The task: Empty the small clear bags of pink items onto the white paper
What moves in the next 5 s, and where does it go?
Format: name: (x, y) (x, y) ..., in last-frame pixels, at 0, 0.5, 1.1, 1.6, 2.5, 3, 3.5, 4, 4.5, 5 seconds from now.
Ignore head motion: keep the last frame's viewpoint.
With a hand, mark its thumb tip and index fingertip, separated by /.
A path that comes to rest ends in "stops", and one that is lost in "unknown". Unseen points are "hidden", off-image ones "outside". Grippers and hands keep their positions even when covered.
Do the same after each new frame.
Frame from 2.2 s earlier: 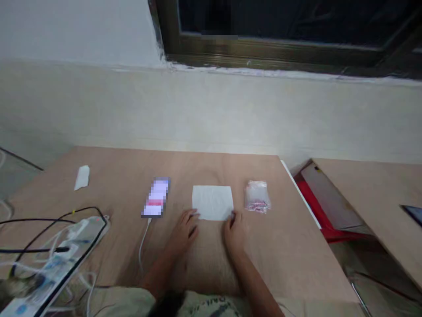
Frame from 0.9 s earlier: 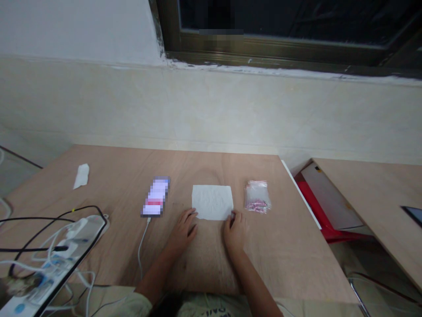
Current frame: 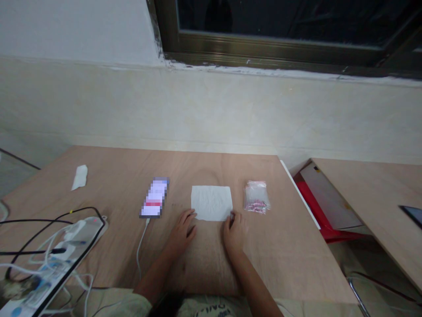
small clear zip bag: hidden (256, 194) (255, 197) (224, 207) (197, 222) (198, 224) (199, 219) (201, 207) stops
left hand: (194, 226)/(198, 216) (193, 226)/(198, 216) (193, 227)/(199, 214) (198, 215)/(202, 203) (198, 226)/(194, 232) (199, 232)/(192, 235) (189, 215)/(192, 222) (191, 203)/(190, 206) (188, 206)/(187, 205) (188, 204)/(186, 204)
right hand: (231, 217)/(231, 213) (253, 205)/(256, 195) (269, 199)/(266, 198) (240, 208)/(237, 211) (196, 219)/(201, 228) (199, 229)/(198, 232) (202, 215)/(199, 213) (212, 201)/(212, 202) (210, 206)/(211, 209) (211, 206)/(210, 209)

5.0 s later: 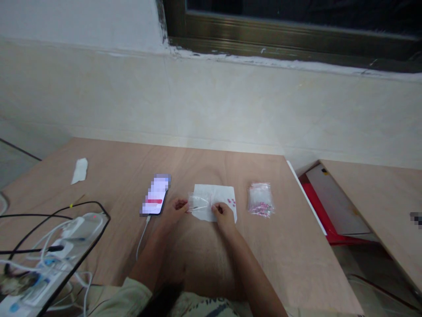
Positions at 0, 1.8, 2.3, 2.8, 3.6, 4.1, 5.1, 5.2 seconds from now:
small clear zip bag: (201, 206) (194, 204) (192, 202) (191, 202) (206, 211) (205, 214) (210, 213) (215, 193)
left hand: (190, 204)/(188, 204) (185, 206)/(182, 204) (184, 205)/(180, 203) (182, 205)/(179, 202) (201, 204)/(202, 206) (201, 209)/(202, 213) (195, 201)/(197, 203) (192, 200)/(195, 204)
right hand: (214, 207)/(212, 210) (240, 208)/(235, 205) (243, 203)/(238, 198) (226, 202)/(222, 200) (212, 209)/(213, 212) (213, 210)/(212, 212) (215, 207)/(215, 212) (218, 191)/(217, 197)

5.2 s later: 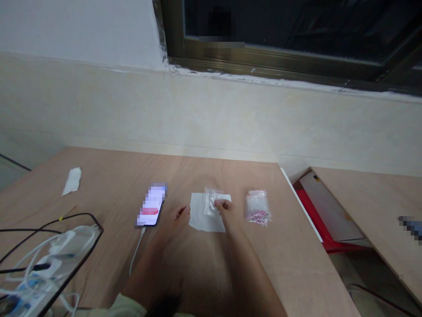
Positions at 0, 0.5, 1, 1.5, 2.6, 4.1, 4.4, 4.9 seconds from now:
small clear zip bag: (212, 202) (211, 182) stops
small clear zip bag: hidden (256, 197) (256, 207) (211, 218) (199, 226) (199, 215) stops
left hand: (190, 210)/(192, 214) (185, 215)/(186, 218) (184, 216)/(185, 219) (201, 215)/(204, 212) (194, 224)/(187, 232) (188, 214)/(186, 218) (191, 211)/(188, 215) (194, 207)/(191, 211)
right hand: (215, 200)/(215, 206) (252, 203)/(257, 199) (269, 208)/(264, 205) (221, 210)/(217, 215) (204, 226)/(204, 229) (211, 216)/(210, 221) stops

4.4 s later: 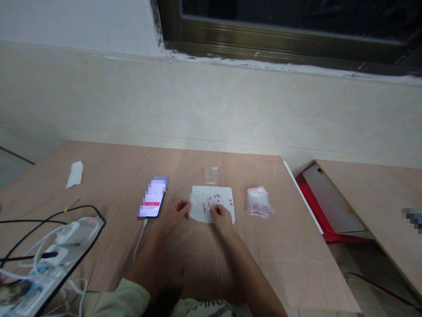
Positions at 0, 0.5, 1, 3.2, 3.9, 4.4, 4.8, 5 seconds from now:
small clear zip bag: (201, 207) (201, 207) (202, 206) (211, 191) (210, 174) stops
small clear zip bag: hidden hidden hidden hidden (256, 198) (234, 204) (214, 210) (207, 209)
left hand: (191, 204)/(189, 207) (194, 200)/(191, 203) (195, 198)/(191, 202) (193, 204)/(194, 204) (191, 210)/(192, 211) (190, 209)/(191, 209) (205, 208)/(208, 206) (200, 216)/(195, 218)
right hand: (212, 207)/(212, 213) (213, 206)/(212, 212) (214, 205)/(213, 213) (215, 186)/(214, 192) (257, 203)/(258, 201) unknown

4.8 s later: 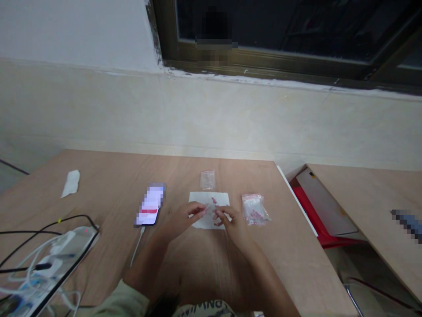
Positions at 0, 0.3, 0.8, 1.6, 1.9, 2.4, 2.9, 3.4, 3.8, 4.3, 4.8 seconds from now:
small clear zip bag: (211, 214) (204, 213) (197, 225) (196, 215) (193, 214) (195, 210) (197, 209) (197, 208) (208, 205) (202, 217) (205, 221)
left hand: (202, 212)/(205, 211) (198, 221)/(193, 223) (195, 223)/(190, 227) (187, 213)/(184, 220) (185, 213)/(185, 215) (185, 213)/(182, 214) (188, 210)/(185, 211) (186, 207)/(183, 207) (182, 214)/(180, 213) (196, 214)/(198, 218) (201, 217)/(201, 223)
right hand: (220, 210)/(216, 215) (212, 213)/(214, 212) (203, 223)/(205, 227) (208, 210)/(208, 213) (206, 215)/(207, 220) (207, 213)/(208, 220) (207, 213)/(208, 220) (210, 209)/(210, 216) (212, 208)/(211, 211) (210, 215)/(212, 220) (208, 214)/(209, 219)

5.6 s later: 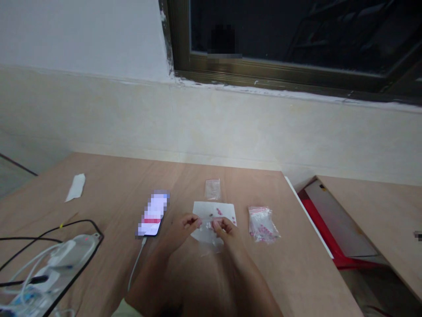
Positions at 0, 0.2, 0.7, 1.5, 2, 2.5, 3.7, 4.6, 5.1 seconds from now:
small clear zip bag: (208, 231) (209, 214) (211, 190) stops
small clear zip bag: hidden hidden (259, 215) (224, 225) (206, 235) (201, 244) (200, 226) (201, 226) (203, 225)
left hand: (201, 221)/(202, 226) (195, 214)/(197, 216) (185, 227)/(186, 229) (206, 226)/(210, 219) (206, 242)/(198, 244) (202, 241)/(197, 250) (191, 224)/(187, 233) (192, 219)/(187, 230) (194, 213)/(191, 222)
right hand: (214, 224)/(214, 230) (213, 206)/(215, 216) (252, 214)/(260, 210) (239, 223)/(234, 222) (211, 231)/(214, 235) (205, 238)/(208, 245) unknown

